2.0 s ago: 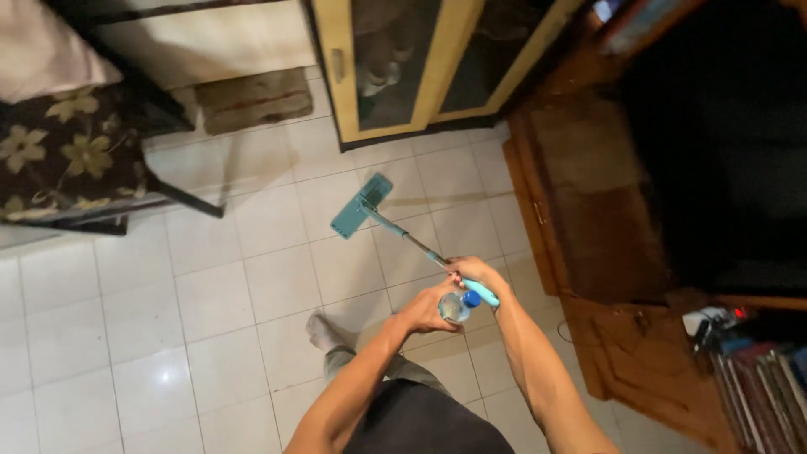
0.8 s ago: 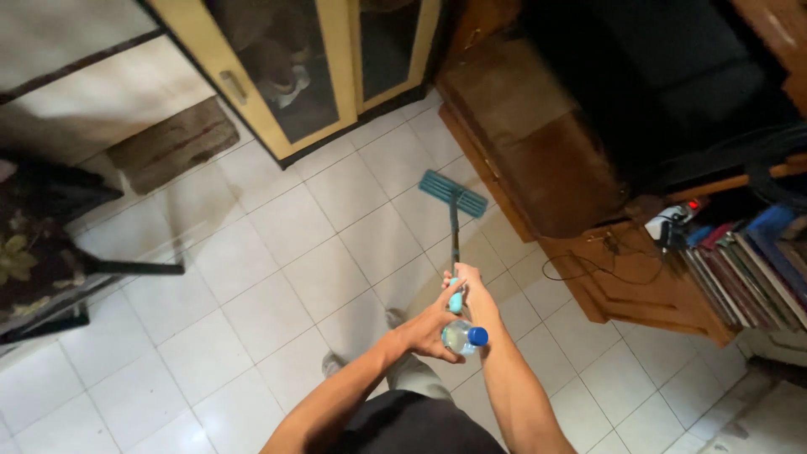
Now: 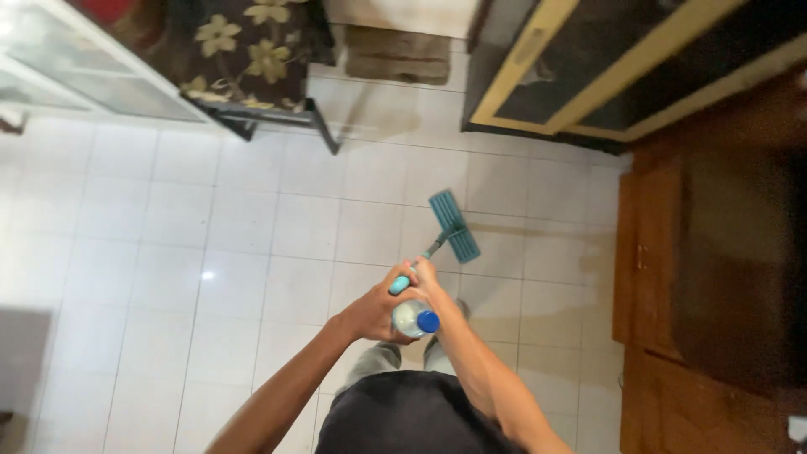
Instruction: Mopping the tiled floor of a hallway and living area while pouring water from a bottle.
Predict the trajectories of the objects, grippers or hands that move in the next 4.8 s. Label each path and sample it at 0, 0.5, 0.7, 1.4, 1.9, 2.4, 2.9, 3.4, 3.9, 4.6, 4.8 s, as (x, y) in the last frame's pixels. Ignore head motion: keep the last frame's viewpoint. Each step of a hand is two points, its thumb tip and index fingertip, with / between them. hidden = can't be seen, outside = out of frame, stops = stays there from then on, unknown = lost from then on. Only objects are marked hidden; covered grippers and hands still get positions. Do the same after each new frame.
teal flat mop: (440, 241) (311, 254) (277, 264) (274, 283) (435, 283) (524, 321) (608, 369) outside outside outside outside
clear plastic bottle with blue cap: (411, 319) (294, 348) (269, 361) (358, 364) (508, 428) outside outside outside outside outside outside
left hand: (424, 340)/(431, 298) (314, 363)/(300, 325) (293, 371)/(271, 334) (371, 387)/(368, 343) outside/(528, 418) outside outside outside outside outside outside
right hand: (414, 258)/(411, 262) (312, 279)/(319, 281) (288, 288)/(294, 294) (333, 300)/(336, 304) (468, 330)/(473, 320) (545, 375)/(545, 365) (610, 421)/(604, 414) outside outside outside outside

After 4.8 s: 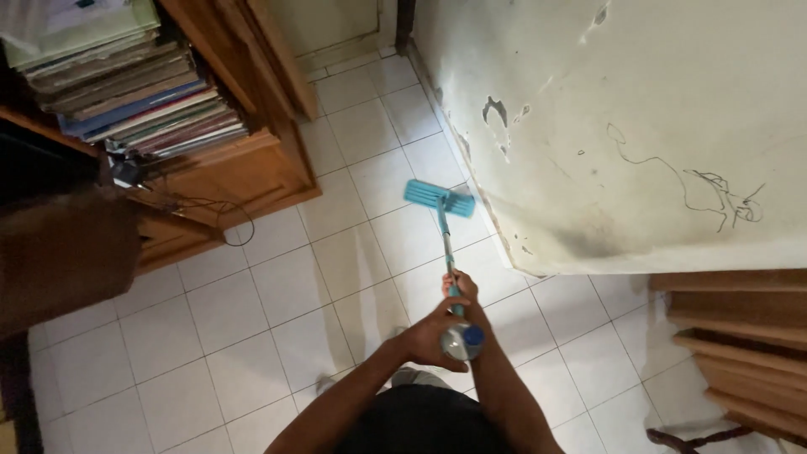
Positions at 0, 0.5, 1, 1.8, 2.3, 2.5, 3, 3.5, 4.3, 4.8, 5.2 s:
teal flat mop: (445, 232) (457, 231) (467, 248) (466, 216) (474, 187) (465, 161) (417, 120) (381, 51) (364, 88) (375, 47) (424, 88)
clear plastic bottle with blue cap: (460, 340) (417, 302) (397, 273) (377, 170) (386, 142) (392, 125) (404, 124) (393, 119) (367, 146) (369, 154) (389, 140)
left hand: (461, 370)/(474, 333) (433, 326)/(427, 283) (415, 262)/(407, 260) (389, 143)/(379, 156) (399, 120)/(391, 131) (410, 113)/(404, 113) (421, 126)/(408, 119) (411, 121)/(397, 114) (386, 146)/(367, 140) (388, 153)/(371, 152) (406, 140)/(387, 135)
right hand: (450, 265)/(446, 272) (425, 268)/(438, 262) (473, 272)/(477, 279) (479, 236)/(475, 241) (488, 196)/(484, 199) (477, 173)/(479, 180) (452, 161)/(448, 168) (396, 78)/(397, 85) (396, 121)/(404, 135) (398, 60)/(398, 66) (458, 123)/(459, 134)

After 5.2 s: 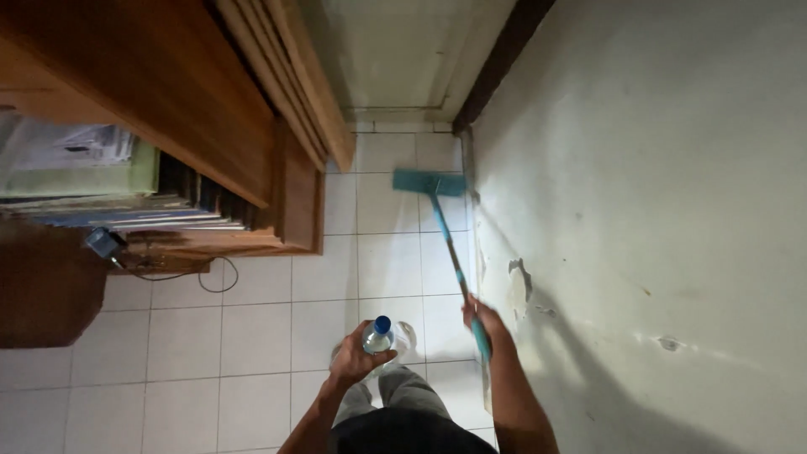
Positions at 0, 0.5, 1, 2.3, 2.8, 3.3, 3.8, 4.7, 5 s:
teal flat mop: (448, 240) (444, 254) (383, 235) (435, 263) (409, 300) (362, 332) (441, 383) (426, 421) (430, 448)
clear plastic bottle with blue cap: (377, 338) (361, 349) (331, 384) (454, 387) (386, 443) outside outside outside outside
left hand: (393, 350)/(379, 325) (381, 362)/(368, 341) (355, 389)/(338, 367) (463, 418)/(466, 354) outside/(400, 433) outside outside outside outside
right hand: (468, 293)/(466, 303) (467, 313)/(466, 332) (409, 290)/(407, 300) (458, 310)/(459, 311) (411, 345)/(407, 356) (375, 384)/(374, 391) (454, 439)/(451, 440) outside/(399, 438) (376, 410)/(388, 412)

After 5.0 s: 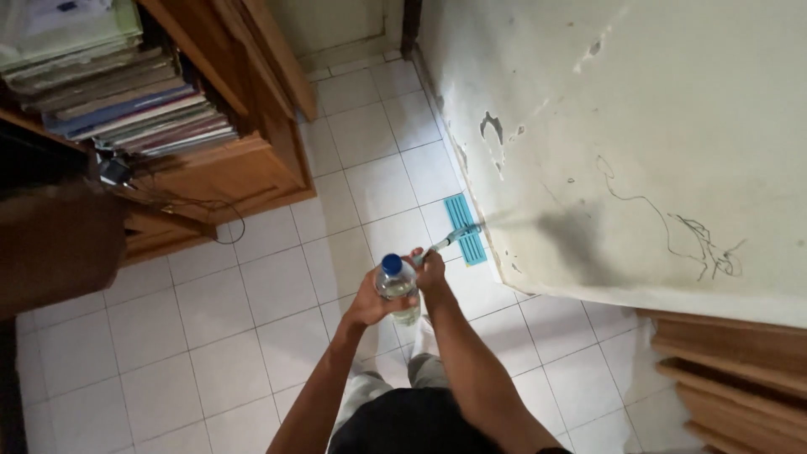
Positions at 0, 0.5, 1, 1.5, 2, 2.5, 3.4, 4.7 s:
teal flat mop: (450, 238) (394, 251) (256, 300) (280, 296) (116, 381) outside (107, 381) (334, 307)
clear plastic bottle with blue cap: (398, 288) (344, 320) (193, 368) (202, 388) outside outside outside (248, 412)
left hand: (419, 299)/(413, 271) (366, 336)/(355, 309) (214, 379)/(206, 350) (222, 403)/(213, 367) outside/(81, 445) outside outside (273, 419)/(259, 397)
right hand: (400, 257)/(411, 258) (360, 277)/(366, 277) (230, 298)/(223, 313) (282, 312)/(298, 311) (88, 420)/(94, 422) outside (179, 366)/(182, 368) (406, 343)/(401, 323)

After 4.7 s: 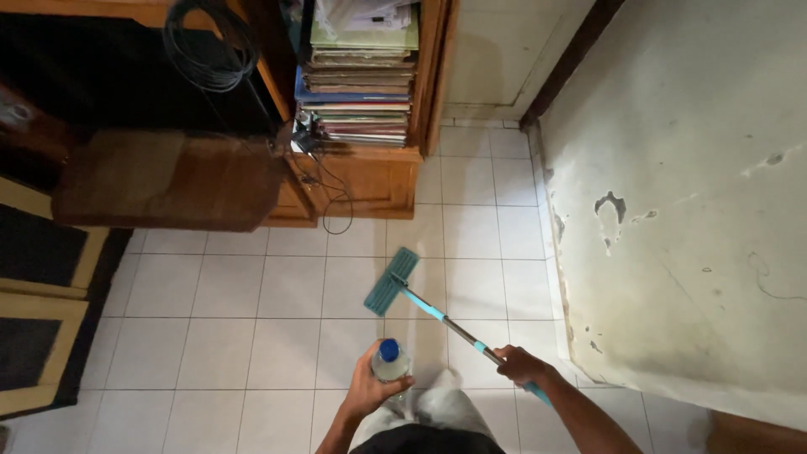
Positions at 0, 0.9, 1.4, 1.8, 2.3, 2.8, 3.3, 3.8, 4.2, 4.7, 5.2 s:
teal flat mop: (439, 315) (562, 323) (554, 330) (547, 337) (539, 345) (550, 347) (474, 344) (345, 354) (328, 365) (401, 411) (432, 374)
clear plastic bottle with blue cap: (391, 366) (515, 380) (501, 387) (426, 407) (405, 408) (440, 407) (355, 425) (223, 438) (248, 434) (353, 415) (368, 442)
left hand: (414, 379)/(400, 358) (542, 390)/(521, 372) (527, 401)/(507, 381) (451, 420)/(435, 401) (428, 419)/(413, 398) (466, 421)/(447, 402) (377, 438)/(365, 418) (236, 434)/(231, 420) (263, 427)/(255, 417) (369, 412)/(357, 397) (383, 432)/(372, 434)
right hand: (504, 369)/(497, 352) (623, 390)/(621, 385) unknown

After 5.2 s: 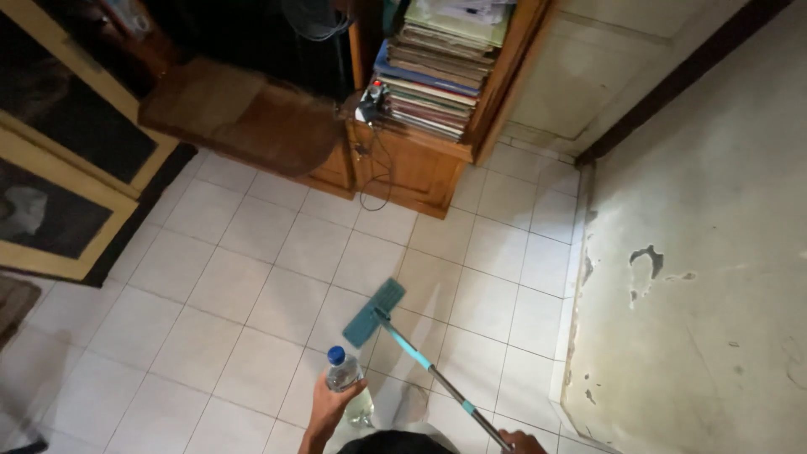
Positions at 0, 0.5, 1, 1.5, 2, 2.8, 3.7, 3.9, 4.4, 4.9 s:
teal flat mop: (422, 361) (344, 301) (351, 312) (380, 332) (268, 291) (274, 337) (149, 284) (88, 294) (18, 319) (74, 351)
clear plastic bottle with blue cap: (349, 386) (307, 374) (332, 374) (339, 379) (206, 389) (194, 431) outside outside outside outside
left hand: (366, 382)/(355, 382) (323, 369)/(313, 361) (352, 371)/(340, 360) (361, 380)/(347, 366) (227, 387)/(217, 374) (211, 425)/(199, 408) (65, 448)/(51, 446) outside outside outside
right hand: (500, 438)/(501, 432) (420, 344)/(415, 345) (423, 354)/(423, 363) (458, 382)/(458, 372) (326, 323)/(336, 330) (349, 370)/(351, 359) (221, 311)/(219, 313) (161, 318)/(162, 322) (99, 328)/(104, 324) (134, 368)/(145, 357)

